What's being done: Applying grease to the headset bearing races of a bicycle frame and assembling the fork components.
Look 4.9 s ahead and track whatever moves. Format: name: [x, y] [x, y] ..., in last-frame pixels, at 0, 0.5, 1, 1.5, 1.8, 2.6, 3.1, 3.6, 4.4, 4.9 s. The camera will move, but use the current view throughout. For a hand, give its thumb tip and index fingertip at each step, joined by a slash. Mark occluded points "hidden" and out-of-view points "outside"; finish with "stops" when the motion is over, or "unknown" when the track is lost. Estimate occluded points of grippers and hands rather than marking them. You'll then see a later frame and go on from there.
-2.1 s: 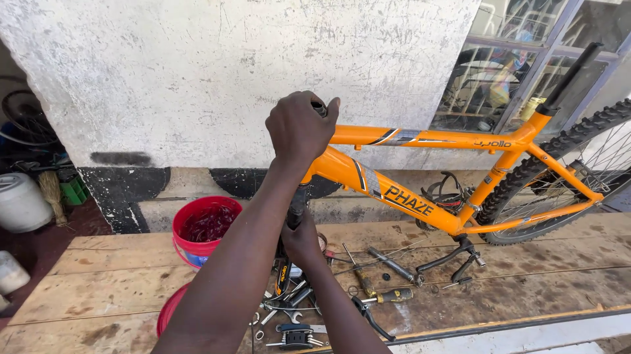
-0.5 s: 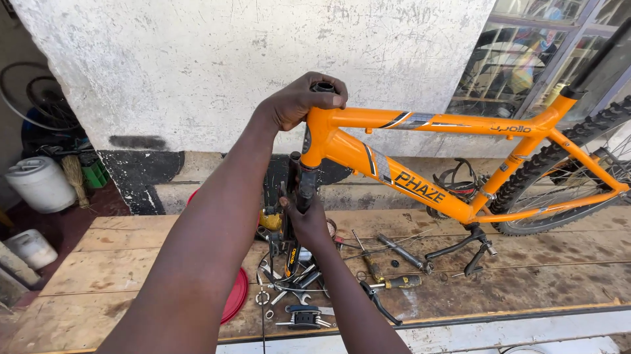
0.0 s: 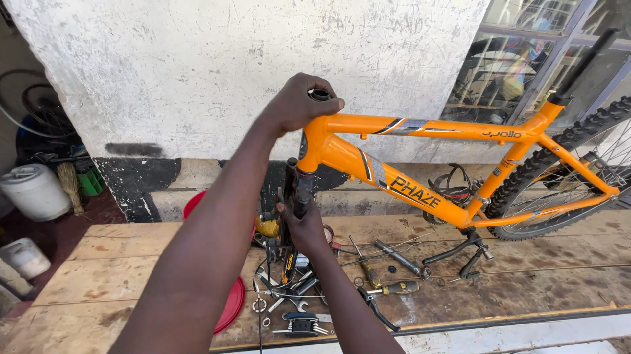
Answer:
orange bicycle frame: [419, 177] [416, 175] [409, 182] [413, 183] [415, 180] [419, 181] [417, 180] [419, 183] [428, 187] [436, 193]
black suspension fork: [290, 228] [291, 237] [291, 246] [292, 248] [293, 242] [293, 238] [291, 239] [293, 238] [300, 236] [300, 235]
left hand: [341, 105]/[333, 107] [344, 95]/[326, 106] [344, 95]/[329, 105] [343, 107]/[336, 112] [348, 97]/[329, 108] [348, 100]/[327, 114] [343, 92]/[328, 106] [342, 106]/[337, 107] [348, 155]/[325, 137] [340, 161]/[321, 158]
right hand: [283, 205]/[294, 188] [285, 204]/[293, 190] [286, 208]/[289, 202] [286, 208]/[298, 189] [288, 208]/[297, 192] [286, 205]/[296, 189] [286, 206]/[293, 191] [282, 205]/[294, 188] [309, 103]/[308, 77] [294, 96]/[292, 82]

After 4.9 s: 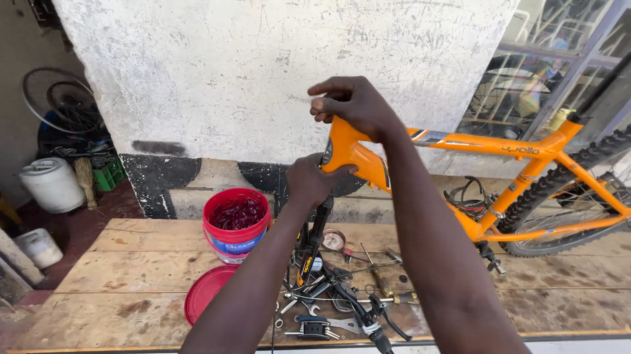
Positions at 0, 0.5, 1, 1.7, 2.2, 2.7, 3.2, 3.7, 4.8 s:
orange bicycle frame: [449, 202] [436, 193] [438, 199] [450, 209] [435, 197] [436, 195] [429, 187] [426, 183] [434, 182]
left hand: [356, 166]/[336, 163] [357, 163]/[338, 171] [358, 166]/[327, 179] [353, 167]/[342, 160] [350, 176]/[335, 179] [350, 176]/[336, 178] [347, 164]/[333, 166] [344, 159]/[335, 159] [345, 164]/[339, 161]
right hand: [317, 103]/[315, 90] [312, 88]/[315, 95] [332, 77]/[327, 83] [362, 135]/[366, 105] [339, 307]/[339, 308] [335, 324]/[333, 323] [325, 303]/[323, 300] [381, 312]/[375, 312] [375, 282]/[371, 277]

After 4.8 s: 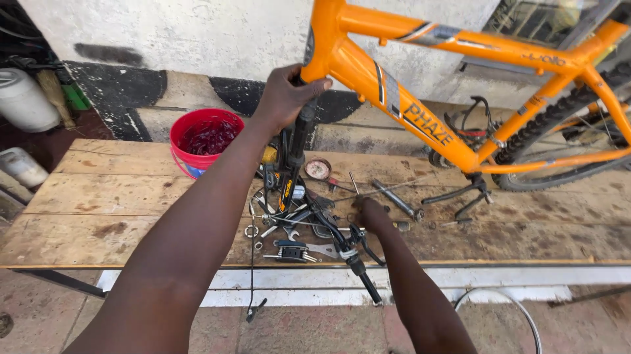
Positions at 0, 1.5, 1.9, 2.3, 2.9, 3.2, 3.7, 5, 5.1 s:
orange bicycle frame: [434, 108] [409, 102] [424, 105] [434, 108] [429, 109] [427, 110] [433, 110] [435, 117] [434, 117]
black suspension fork: [292, 162] [281, 160] [291, 152] [302, 154] [294, 165] [292, 167] [290, 167] [286, 171] [286, 171]
left hand: [329, 81]/[323, 77] [348, 15]/outside [353, 18]/outside [352, 22]/outside [355, 12]/outside [355, 13]/outside [356, 13]/outside [356, 16]/outside [355, 16]/outside
right hand: [357, 213]/[353, 209] outside outside outside outside outside outside outside outside

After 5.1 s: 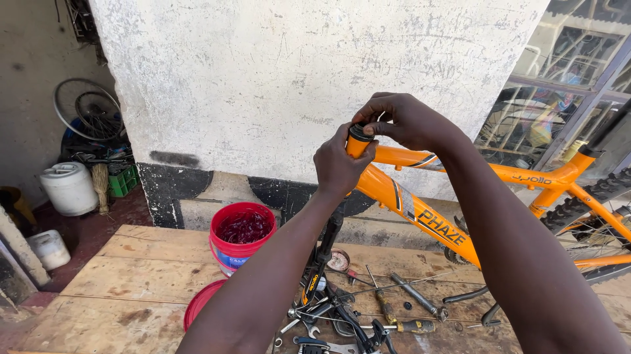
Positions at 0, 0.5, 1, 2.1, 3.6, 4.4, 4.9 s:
orange bicycle frame: [444, 215] [448, 211] [441, 209] [439, 209] [473, 209] [471, 205] [472, 197]
black suspension fork: [320, 258] [323, 255] [321, 255] [323, 254] [330, 238] stops
thin metal washer ring: [362, 129] [365, 127] [365, 122] [365, 124] [364, 125] [357, 124] [346, 125]
left hand: [376, 144]/[358, 128] [377, 145]/[359, 127] [374, 144]/[355, 117] [374, 146]/[357, 118] [371, 129]/[360, 130] [358, 130]/[364, 127] [347, 132]/[357, 123]
right hand: [362, 127]/[358, 121] [368, 130]/[359, 121] [368, 133]/[363, 106] [369, 129]/[363, 117] [390, 139]/[388, 134] [385, 142]/[385, 139] [388, 140]/[388, 139]

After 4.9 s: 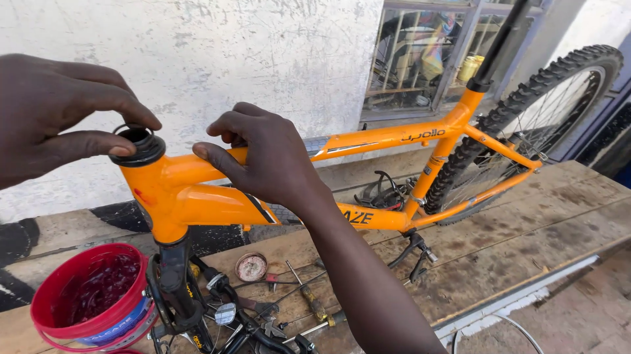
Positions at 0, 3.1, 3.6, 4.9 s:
orange bicycle frame: [355, 202] [367, 187] [369, 191] [372, 191]
right hand: [196, 150]/[211, 141] [226, 135]/[226, 127] [222, 138]/[217, 127] [226, 137]/[228, 132]

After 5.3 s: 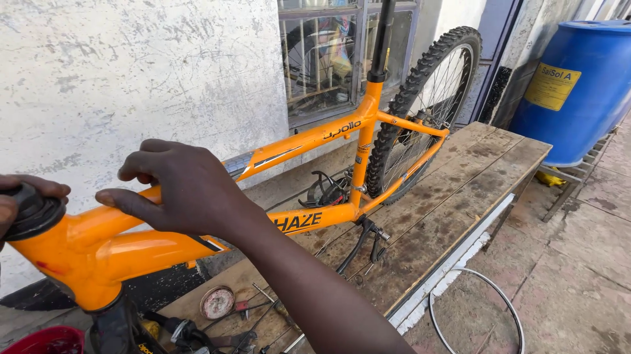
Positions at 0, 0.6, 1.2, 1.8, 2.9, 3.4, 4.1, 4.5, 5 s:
orange bicycle frame: [294, 208] [292, 211] [244, 230] [238, 246] [185, 276] [171, 285] [176, 286] [185, 281] [202, 275]
black suspension fork: [120, 332] [120, 332] outside outside outside outside outside outside outside
black headset locknut: [22, 200] [24, 204] outside outside outside outside outside [0, 213] outside
left hand: [29, 206]/[58, 190] [17, 210]/[18, 181] [60, 216]/outside [58, 214]/[8, 220] [54, 211]/outside [56, 209]/outside [64, 212]/outside [54, 213]/outside [61, 211]/outside
right hand: [105, 200]/[125, 183] [100, 202]/[120, 185] [10, 193]/outside outside outside outside outside outside/[5, 192] [10, 212]/outside

